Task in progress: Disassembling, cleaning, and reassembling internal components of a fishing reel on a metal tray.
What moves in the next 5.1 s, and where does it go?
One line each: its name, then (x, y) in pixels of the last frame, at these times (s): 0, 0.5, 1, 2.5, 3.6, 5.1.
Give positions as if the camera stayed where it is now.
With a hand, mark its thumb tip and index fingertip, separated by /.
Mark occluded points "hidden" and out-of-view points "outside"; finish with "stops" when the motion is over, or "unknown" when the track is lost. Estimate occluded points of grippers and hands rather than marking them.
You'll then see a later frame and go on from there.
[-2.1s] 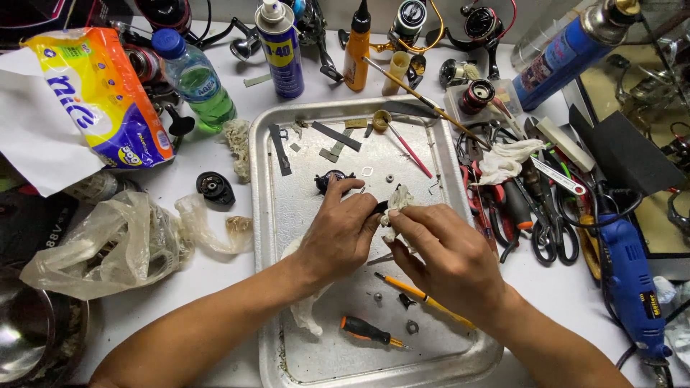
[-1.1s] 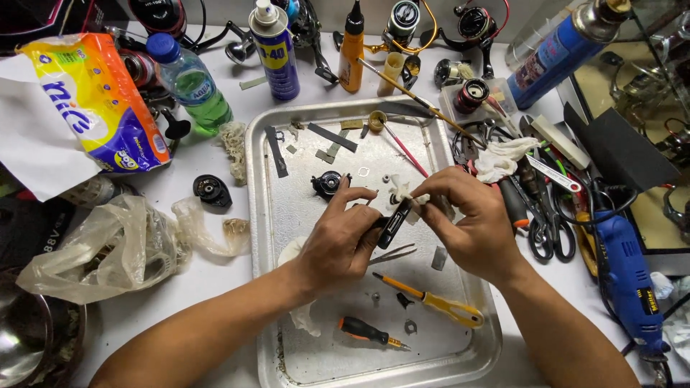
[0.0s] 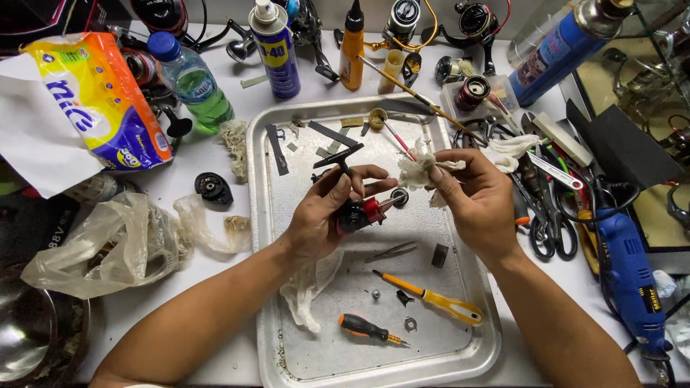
black and red fishing reel body: (355, 214) (351, 218) (374, 216) (358, 220) (350, 207) (339, 224)
crumpled stained white tissue: (423, 171) (372, 191) hidden (390, 223) (380, 210) (426, 194)
left hand: (347, 172)/(363, 191) (356, 180)/(374, 163) (383, 214)/(400, 195) (349, 175)/(363, 197) (354, 219)/(347, 217) (353, 191)/(390, 186)
right hand: (433, 169)/(432, 155) (365, 235)/(364, 202) (381, 223)/(386, 219) (392, 220)/(379, 208) (380, 215)/(382, 189) (432, 174)/(422, 178)

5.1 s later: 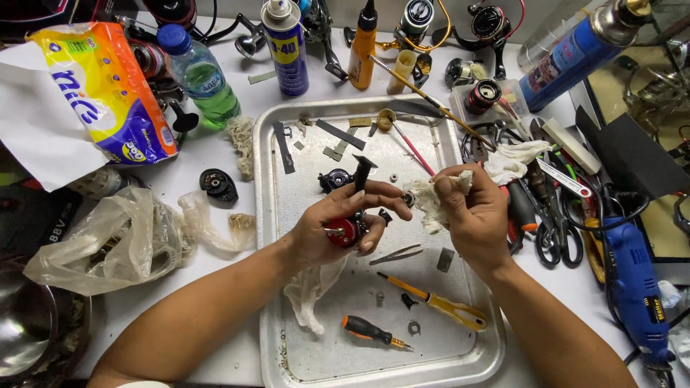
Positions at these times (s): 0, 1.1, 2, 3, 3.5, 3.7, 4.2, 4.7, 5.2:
black and red fishing reel body: (348, 226) (349, 233) (358, 242) (391, 248) (365, 232) (349, 223) (346, 215) (334, 201) (338, 197)
crumpled stained white tissue: (437, 198) (384, 220) (378, 231) hidden hidden (369, 204) (366, 207) (373, 251) (445, 227)
left hand: (363, 193)/(401, 188) (354, 191)/(392, 160) (358, 198)/(384, 160) (394, 238)/(417, 212) (376, 216)/(395, 179) (350, 184)/(380, 151) (343, 171)/(380, 176) (328, 158)/(360, 171) (326, 155)/(348, 166)
right hand: (444, 177)/(433, 181) (384, 229)/(381, 209) (380, 251)/(376, 224) (391, 258)/(372, 249) (379, 241)/(369, 217) (372, 249)/(372, 209) (368, 250)/(371, 207) (399, 251)/(392, 242) (455, 222)/(448, 212)

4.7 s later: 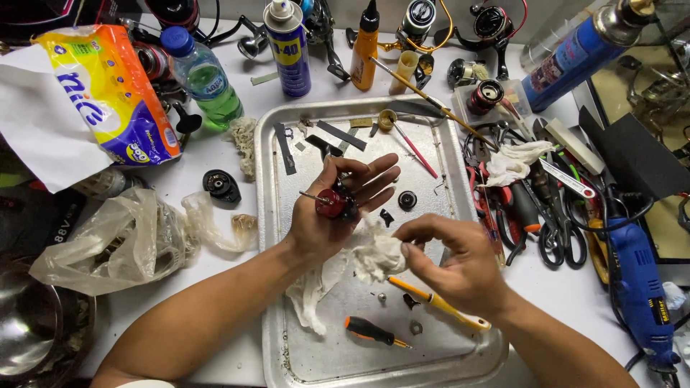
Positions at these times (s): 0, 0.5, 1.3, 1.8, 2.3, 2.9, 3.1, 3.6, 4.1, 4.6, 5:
black and red fishing reel body: (336, 202) (340, 198) (386, 194) (379, 208) (380, 230) (382, 227) (384, 231) (369, 218) (337, 198) (350, 217) (368, 240)
crumpled stained white tissue: (375, 252) (447, 228) (323, 291) (323, 291) (323, 291) (323, 291) (323, 291) (323, 291) (323, 291) (367, 296) (397, 237)
left hand: (330, 159)/(362, 172) (328, 156)/(350, 167) (369, 190)/(383, 158) (370, 189)/(388, 155) (383, 210)/(410, 177) (380, 217)/(408, 175) (381, 212)/(413, 186) (361, 197)/(395, 171) (307, 155)/(359, 151) (326, 168)/(382, 180) (356, 191)/(399, 191)
right hand: (402, 252)/(395, 243) (457, 223)/(450, 213) (376, 275)/(364, 267) (390, 234)/(400, 190) (370, 248)/(383, 221) (372, 245)/(387, 214) (374, 251)/(390, 221) (384, 247)/(394, 236) (346, 285)/(339, 267) (368, 296)/(369, 287) (399, 240)/(389, 222)

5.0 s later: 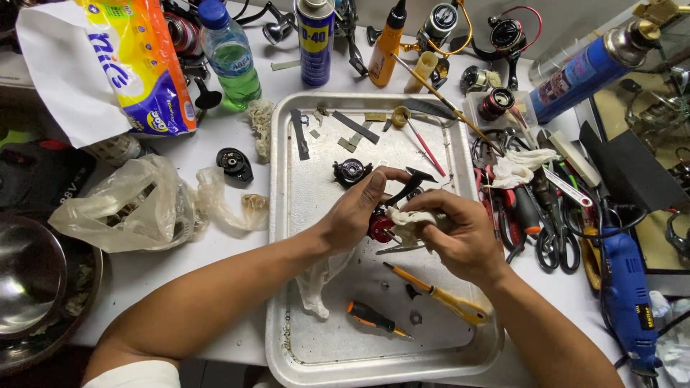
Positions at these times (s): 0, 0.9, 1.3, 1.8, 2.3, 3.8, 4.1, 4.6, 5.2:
black and red fishing reel body: (383, 223) (385, 233) (394, 223) (378, 213) (370, 192) (384, 217) (388, 205) (384, 217) (370, 190)
crumpled stained white tissue: (410, 224) (398, 231) (388, 242) (398, 234) (392, 245) (404, 206) (394, 215) (394, 227) (327, 286)
left hand: (377, 173)/(415, 180) (392, 176)/(417, 182) (400, 192)/(420, 188) (360, 175)/(385, 160) (348, 153)/(387, 157) (396, 187)/(402, 193) (395, 175)/(398, 182) (394, 183)/(399, 196) (375, 157)/(376, 171)
right hand: (413, 225)/(405, 208) (401, 226)/(385, 223) (389, 238)/(388, 231) (392, 219)/(393, 218) (382, 248)/(385, 238) (404, 221)/(399, 215) (402, 224)/(390, 216) (410, 231)/(392, 230) (358, 330)/(333, 277)

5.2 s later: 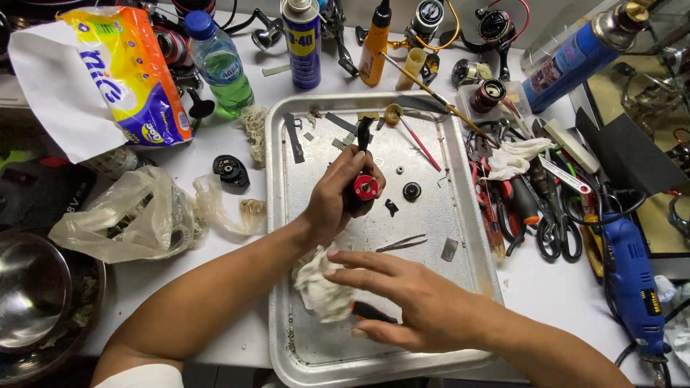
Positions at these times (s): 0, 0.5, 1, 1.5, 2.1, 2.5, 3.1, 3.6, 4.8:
black and red fishing reel body: (362, 189) (389, 205) (401, 200) (404, 204) (401, 197) (390, 171) (388, 171) (390, 179) (402, 198)
crumpled stained white tissue: (325, 286) (303, 291) (303, 291) (303, 291) (303, 291) (303, 291) (358, 250) (408, 211) (421, 214)
left hand: (365, 156)/(368, 169) (382, 178)/(398, 181) (388, 204)/(409, 164) (395, 207)/(415, 161) (383, 175)/(412, 175) (369, 158)/(391, 151) (366, 164)/(389, 156) (366, 170)/(389, 158) (389, 188)/(408, 171)
right hand: (355, 328)/(328, 277) (397, 221)/(402, 181) (417, 211)/(410, 178) (420, 218)/(409, 188) (420, 206)/(414, 158) (369, 254)/(372, 250) (288, 296)/(296, 297) (429, 192)/(432, 188) (432, 188)/(417, 190)

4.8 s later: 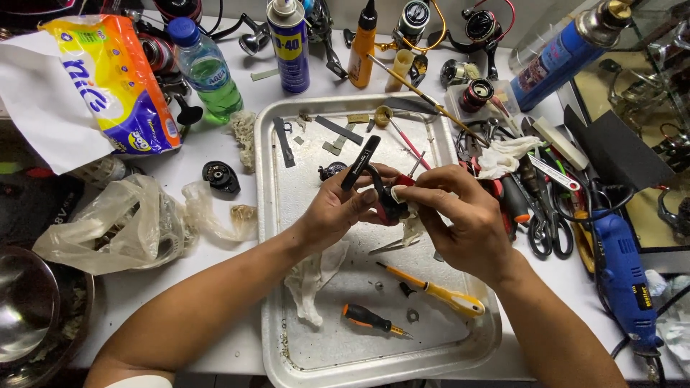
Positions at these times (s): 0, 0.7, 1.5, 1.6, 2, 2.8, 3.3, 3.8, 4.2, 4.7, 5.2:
crumpled stained white tissue: (409, 217) (401, 198) (412, 180) (410, 178) (401, 188) (415, 192) (414, 190) (417, 196) (410, 189) (407, 191) (416, 203)
left hand: (377, 191)/(396, 174) (383, 186)/(403, 178) (374, 179)/(394, 165) (372, 180)/(391, 163) (376, 185)/(391, 169) (384, 202)/(398, 181) (387, 204)/(397, 182) (386, 206)/(399, 186) stops
right hand: (419, 191)/(404, 193) (417, 192)/(405, 194) (411, 203)/(394, 182) (412, 200)/(394, 183) (411, 196)/(406, 185) (404, 198)/(403, 194) (405, 196)/(405, 194) (409, 190)/(409, 190) (410, 187)/(416, 175) (404, 194)/(400, 190) (405, 196)/(404, 193)

